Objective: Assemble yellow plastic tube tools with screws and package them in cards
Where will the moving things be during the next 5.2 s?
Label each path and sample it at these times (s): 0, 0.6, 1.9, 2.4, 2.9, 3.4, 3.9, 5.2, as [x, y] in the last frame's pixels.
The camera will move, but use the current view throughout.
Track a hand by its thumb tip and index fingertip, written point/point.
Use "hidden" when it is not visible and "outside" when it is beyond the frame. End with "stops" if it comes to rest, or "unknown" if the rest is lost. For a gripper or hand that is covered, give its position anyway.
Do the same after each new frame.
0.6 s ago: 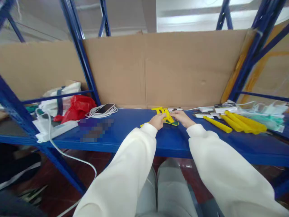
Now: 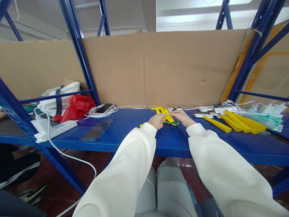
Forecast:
right hand: [169, 113]/[169, 115] [186, 117]/[183, 116] [184, 117]/[182, 118] [182, 118]/[181, 118] [182, 119]/[178, 119] [181, 118]/[179, 119] [181, 120]/[178, 121] [168, 115]/[167, 117]

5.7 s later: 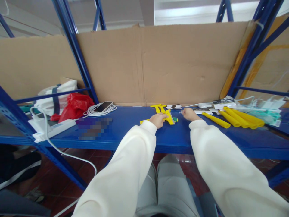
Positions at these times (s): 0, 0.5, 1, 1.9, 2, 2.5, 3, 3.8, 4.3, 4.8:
yellow plastic scraper with tube handle: [163, 117] [164, 118] [164, 118] [164, 118] [164, 118] [164, 118] [162, 115] [159, 105] [157, 117] [157, 119]
left hand: [163, 120]/[168, 117] [164, 120]/[168, 117] [163, 120]/[168, 118] [163, 120]/[169, 118] [163, 120]/[169, 118] [164, 119]/[169, 117] [162, 118]/[166, 109] [162, 105]/[164, 103] [163, 115]/[162, 112] [163, 115]/[165, 114]
right hand: [184, 114]/[181, 115] [182, 113]/[178, 113] [179, 116]/[178, 117] [169, 112]/[169, 114] [169, 112]/[169, 113] [170, 109]/[171, 108] [168, 113]/[166, 107] [186, 114]/[183, 115] [184, 115]/[181, 117] [182, 117]/[180, 118]

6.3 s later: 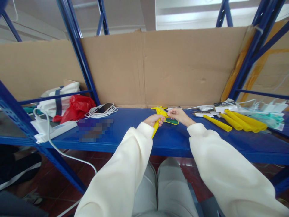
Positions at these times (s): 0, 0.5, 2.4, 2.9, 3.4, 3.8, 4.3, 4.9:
green and yellow screwdriver: [170, 121] [170, 121] [176, 107] stops
right hand: [164, 115]/[168, 115] [165, 115]/[168, 115] [181, 98]/[182, 101] [181, 98]/[182, 101] [181, 99]/[182, 101] [181, 99]/[183, 101] [181, 98]/[182, 102] [180, 98]/[183, 103]

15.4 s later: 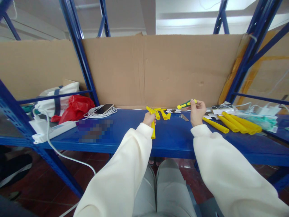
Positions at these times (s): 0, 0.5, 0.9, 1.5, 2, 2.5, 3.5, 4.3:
green and yellow screwdriver: [184, 105] [170, 115] [168, 118] [171, 121] [171, 121] [171, 121] [171, 121] hidden
left hand: [156, 116]/[156, 113] [152, 114]/[154, 113] [156, 115]/[160, 107] [158, 122]/[163, 117] stops
right hand: [191, 96]/[193, 101] [175, 109]/[177, 112] [172, 115]/[173, 118] [186, 115]/[183, 112] [181, 118]/[178, 116] [181, 118]/[178, 117] [169, 117]/[171, 117] [164, 118]/[166, 116]

